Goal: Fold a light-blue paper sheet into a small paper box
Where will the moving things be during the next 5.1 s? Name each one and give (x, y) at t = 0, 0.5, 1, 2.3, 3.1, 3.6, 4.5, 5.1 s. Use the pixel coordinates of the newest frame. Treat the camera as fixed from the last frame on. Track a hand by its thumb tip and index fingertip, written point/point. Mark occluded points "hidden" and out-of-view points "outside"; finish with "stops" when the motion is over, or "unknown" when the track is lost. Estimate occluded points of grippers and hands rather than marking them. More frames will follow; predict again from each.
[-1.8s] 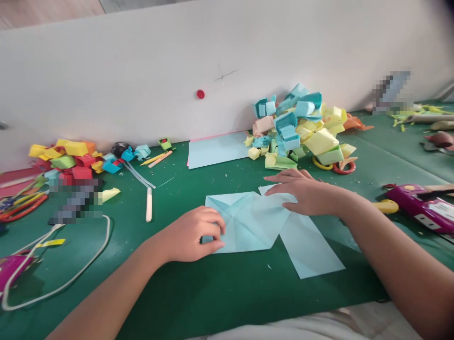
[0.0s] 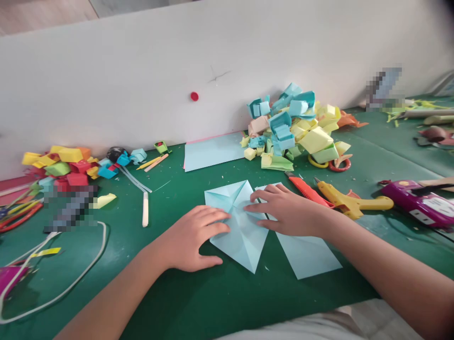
light-blue origami paper: (238, 221) (238, 218) (236, 211) (231, 199) stops
left hand: (222, 258)/(230, 233) (220, 238)/(229, 235) (216, 229)/(227, 227) (214, 218)/(225, 207) (214, 225)/(224, 221) (215, 224)/(222, 225) (217, 226)/(225, 227) (209, 236)/(226, 230)
right hand: (259, 221)/(245, 212) (260, 221)/(246, 211) (260, 234)/(239, 223) (251, 208)/(236, 190) (247, 224)/(237, 210) (245, 224)/(238, 206) (244, 224)/(239, 205) (244, 233)/(234, 210)

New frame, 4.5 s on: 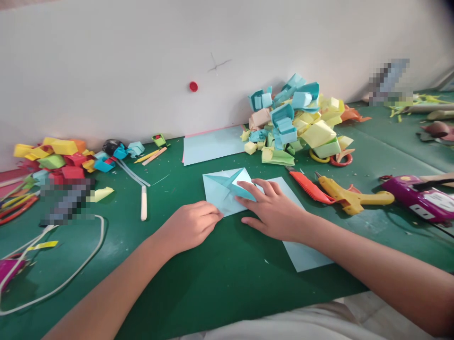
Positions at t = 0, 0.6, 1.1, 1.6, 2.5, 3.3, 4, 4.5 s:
left hand: (216, 220)/(224, 221) (208, 230)/(225, 224) stops
right hand: (244, 218)/(238, 199) (243, 226)/(233, 205) (233, 241)/(220, 215) (234, 240)/(223, 215) (260, 220)/(251, 214) (271, 207)/(271, 208) (241, 229)/(230, 223) (244, 226)/(233, 224)

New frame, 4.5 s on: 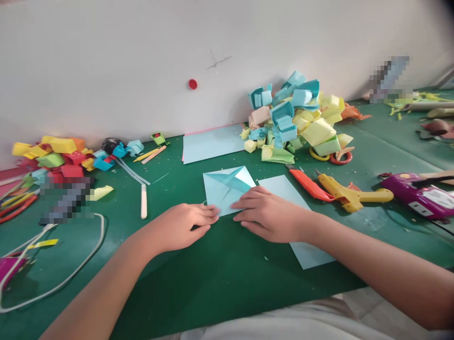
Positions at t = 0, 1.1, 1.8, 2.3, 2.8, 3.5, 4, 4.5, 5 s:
light-blue origami paper: (230, 190) (231, 191) (233, 190) (232, 190) (231, 191) (232, 192) (232, 191) (232, 191) (234, 205)
left hand: (210, 225)/(223, 221) (204, 223)/(220, 221) (205, 221)/(218, 221) (205, 221)/(218, 222) (204, 223)/(220, 221) (205, 223)/(220, 221) (204, 223)/(220, 221) (201, 222)/(217, 223) (202, 213)/(209, 222)
right hand: (244, 224)/(233, 221) (254, 218)/(248, 218) (253, 214)/(260, 219) (254, 212)/(258, 217) (255, 213)/(254, 215) (255, 212)/(257, 217) (261, 208)/(277, 219) (266, 206)/(283, 218) (265, 209)/(248, 205)

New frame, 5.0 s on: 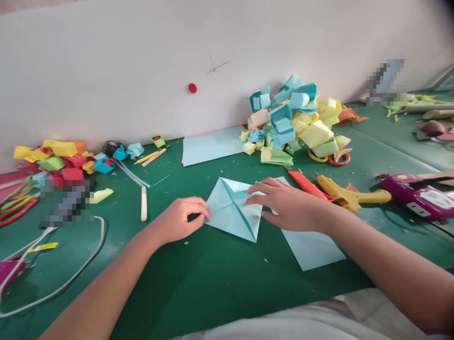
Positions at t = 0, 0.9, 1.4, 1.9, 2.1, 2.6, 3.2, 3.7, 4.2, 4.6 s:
light-blue origami paper: (234, 207) (236, 209) (235, 207) (227, 202) (228, 198) (227, 193) (227, 190) (230, 191) stops
left hand: (202, 215)/(209, 224) (220, 229)/(226, 219) (225, 226)/(228, 222) (224, 230)/(227, 220) (214, 219)/(223, 215) (213, 214)/(220, 213) (212, 201)/(217, 177) (225, 207)/(229, 196) (222, 194)/(220, 197) (215, 194)/(212, 173)
right hand: (264, 211)/(247, 207) (259, 223)/(243, 200) (257, 249)/(237, 209) (259, 217)/(238, 209) (259, 212)/(239, 204) (257, 202)/(246, 204) (259, 192)/(250, 193) (259, 187)/(249, 188) (259, 196)/(248, 180) (259, 189)/(249, 175)

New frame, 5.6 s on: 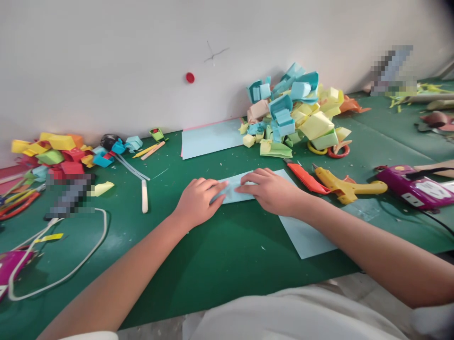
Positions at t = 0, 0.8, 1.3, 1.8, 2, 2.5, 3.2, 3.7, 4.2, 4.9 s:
light-blue origami paper: (235, 189) (233, 192) (238, 192) (238, 193) (238, 192) (239, 194) stops
left hand: (224, 196)/(228, 186) (218, 215)/(229, 201) (230, 221)/(234, 198) (224, 210)/(234, 201) (222, 208)/(230, 203) (222, 210)/(225, 212) (211, 216)/(234, 207) (229, 237)/(234, 207) (211, 210)/(212, 210) (215, 211)/(220, 212)
right hand: (253, 192)/(236, 190) (261, 214)/(237, 200) (251, 225)/(241, 201) (252, 224)/(242, 202) (252, 224)/(242, 202) (264, 222)/(244, 203) (270, 217)/(245, 205) (262, 235)/(237, 208) stops

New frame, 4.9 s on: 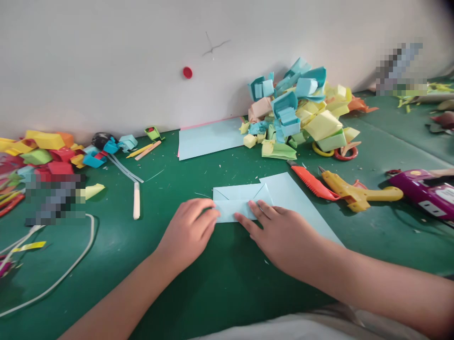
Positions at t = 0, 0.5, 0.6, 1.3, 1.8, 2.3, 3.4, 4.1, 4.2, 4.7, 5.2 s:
light-blue origami paper: (242, 203) (242, 202) (242, 203) (243, 201) (244, 202) (242, 203) (243, 214) (244, 223) (245, 223) (243, 222) (241, 212)
left hand: (213, 219)/(219, 220) (212, 238)/(227, 226) (214, 236)/(227, 226) (225, 222)/(221, 232) (236, 205)/(233, 193) (233, 204)/(230, 193) (213, 205)/(220, 209) (236, 229)/(237, 212) (239, 233)/(239, 214) (236, 230)/(240, 218) (242, 250)/(247, 213)
right hand: (263, 243)/(238, 216) (262, 249)/(255, 213) (268, 253)/(261, 213) (288, 219)/(275, 215) (258, 203)/(252, 183) (256, 190)/(256, 190) (269, 203)/(251, 203) (269, 224)/(253, 216) (269, 222)/(253, 215) (264, 235)/(252, 221) (262, 221)/(249, 210)

